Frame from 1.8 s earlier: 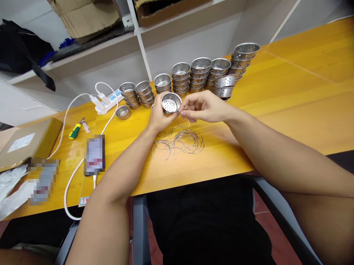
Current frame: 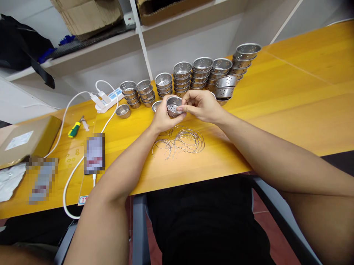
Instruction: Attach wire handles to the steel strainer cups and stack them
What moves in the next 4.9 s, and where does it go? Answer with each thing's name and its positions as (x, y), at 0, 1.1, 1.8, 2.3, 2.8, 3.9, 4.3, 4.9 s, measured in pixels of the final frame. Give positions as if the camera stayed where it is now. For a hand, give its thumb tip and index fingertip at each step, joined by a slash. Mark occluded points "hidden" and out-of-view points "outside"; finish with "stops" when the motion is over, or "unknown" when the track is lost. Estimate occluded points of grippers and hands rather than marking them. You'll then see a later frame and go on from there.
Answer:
steel strainer cup: (174, 106) (172, 104) (174, 104) (207, 95) (203, 94) (205, 91) stops
steel strainer cup: (156, 106) (156, 106) (156, 106) (156, 106) (156, 106) (162, 107) (169, 106) (171, 103)
left hand: (185, 115)/(177, 99) (183, 111)/(172, 94) (185, 115)/(174, 94) (175, 106)/(168, 90) (174, 107)/(169, 92) (166, 112)/(158, 95) (174, 115)/(165, 96) (179, 111)/(168, 95)
right hand: (173, 111)/(183, 107) (178, 104)/(174, 100) (172, 116)/(168, 105) (201, 106)/(198, 87) (195, 107)/(194, 84) (191, 96)/(188, 81) (184, 133)/(184, 130) (183, 125)/(185, 125)

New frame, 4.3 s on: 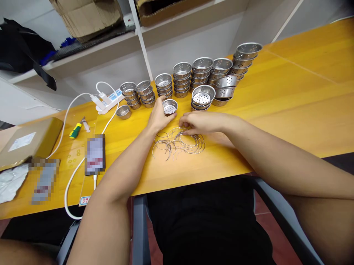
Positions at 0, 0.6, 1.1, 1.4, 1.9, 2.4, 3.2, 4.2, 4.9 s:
curved wire handle: hidden (183, 127) (189, 116) (189, 116) (189, 106) (186, 109) (182, 109) (179, 110) (178, 106)
left hand: (174, 115)/(165, 97) (179, 111)/(168, 96) (181, 112)/(169, 99) (181, 112)/(168, 96) (181, 111)/(165, 96) (188, 121)/(175, 96) (187, 121)/(180, 103) (187, 117)/(179, 102) (181, 111)/(172, 94)
right hand: (184, 134)/(185, 131) (183, 126)/(185, 126) (176, 111)/(179, 111) (177, 111)/(178, 111) (181, 100)/(184, 98) (179, 104)/(181, 103) (178, 116)/(179, 110) (171, 113)/(182, 110) (178, 110)/(172, 108)

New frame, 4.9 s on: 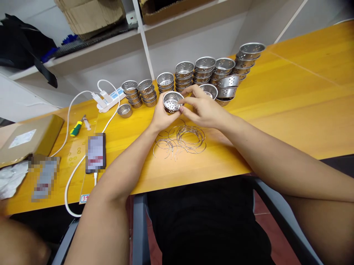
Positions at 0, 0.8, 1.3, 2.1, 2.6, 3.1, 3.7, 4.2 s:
steel strainer cup: (209, 91) (209, 91) (209, 91) (209, 91) (209, 91) (198, 95) (198, 96) (191, 96)
steel strainer cup: (173, 102) (189, 92) (206, 89) (204, 89) (203, 88) (186, 92) (177, 101) (173, 105)
short stack of strainer cups: (199, 108) (199, 108) (199, 108) (199, 108) (199, 108) (199, 108) (199, 108) (190, 108)
left hand: (183, 110)/(173, 93) (187, 115)/(175, 87) (182, 114)/(176, 94) (182, 115)/(179, 98) (182, 116)/(179, 99) (183, 117)/(179, 97) (175, 115)/(179, 104) (173, 111)/(173, 109)
right hand: (180, 109)/(173, 107) (183, 108)/(183, 77) (194, 110)/(193, 77) (194, 109)/(194, 79) (194, 107)/(193, 71) (190, 109)/(190, 90) (195, 109)/(200, 96) (186, 110)/(189, 100)

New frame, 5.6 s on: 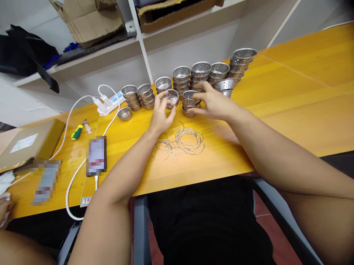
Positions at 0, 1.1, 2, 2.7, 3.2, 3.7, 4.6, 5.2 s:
steel strainer cup: (191, 98) (190, 102) (203, 98) (203, 98) (203, 98) (203, 98) (203, 98) hidden
steel strainer cup: (170, 98) (191, 93) (204, 88) stops
steel strainer cup: (125, 114) (125, 114) (125, 114) (125, 114) (126, 114) (141, 109) (168, 106) (169, 106)
short stack of strainer cups: (190, 110) (190, 112) (202, 107) (202, 107) (202, 107) (202, 107) hidden hidden
curved wire handle: hidden hidden hidden hidden hidden hidden (189, 120) (187, 112)
left hand: (173, 107)/(173, 106) (182, 118)/(183, 100) (185, 124)/(190, 111) (163, 109)/(170, 109) (135, 103)/(120, 95) (145, 121)/(143, 105) (180, 112)/(166, 98) (181, 113)/(169, 98)
right hand: (186, 111)/(186, 103) (187, 102)/(188, 98) (185, 104)/(180, 88) (173, 129)/(169, 120) (176, 129)/(174, 120) (184, 127)/(184, 130) (181, 116)/(183, 117) (180, 105)/(181, 105)

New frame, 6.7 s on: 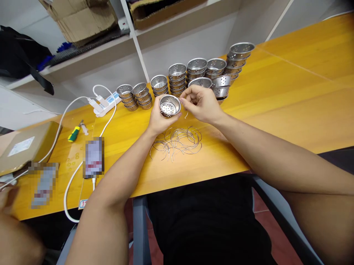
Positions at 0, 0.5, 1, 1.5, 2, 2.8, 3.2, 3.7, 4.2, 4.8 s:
curved wire handle: (185, 110) (186, 109) (184, 108) (177, 109) (177, 110) (177, 106) (174, 106) hidden hidden hidden
left hand: (180, 115)/(168, 96) (181, 115)/(169, 99) (187, 124)/(175, 99) (180, 117)/(173, 101) (181, 116)/(174, 99) (178, 114)/(169, 98) (178, 113)/(167, 94) (179, 113)/(167, 95) stops
right hand: (174, 101)/(181, 101) (174, 100)/(183, 100) (174, 103)/(181, 103) (175, 113)/(178, 110) (173, 117)/(179, 111) (173, 109)/(176, 104) (173, 113)/(171, 110) (208, 68)/(207, 75) unknown

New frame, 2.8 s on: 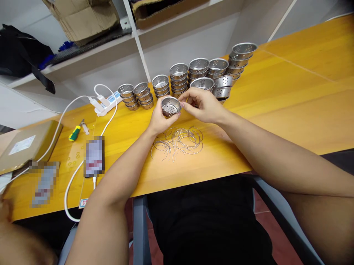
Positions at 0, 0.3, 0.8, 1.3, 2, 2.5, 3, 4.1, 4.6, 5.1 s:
steel strainer cup: (171, 107) (170, 105) (171, 105) (169, 105) (171, 107) (172, 106) (204, 93) (227, 77) stops
tall stack of strainer cups: (238, 60) (238, 60) (238, 60) (238, 60) (238, 60) (238, 60) (238, 60) (238, 60) (243, 56) (274, 73)
left hand: (180, 114)/(171, 98) (180, 113)/(169, 94) (181, 113)/(169, 95) (178, 113)/(167, 96) (179, 114)/(169, 97) (181, 115)/(167, 95) (192, 127)/(182, 97) (181, 116)/(179, 100) stops
right hand: (174, 109)/(178, 104) (174, 112)/(172, 109) (211, 67)/(210, 75) unknown

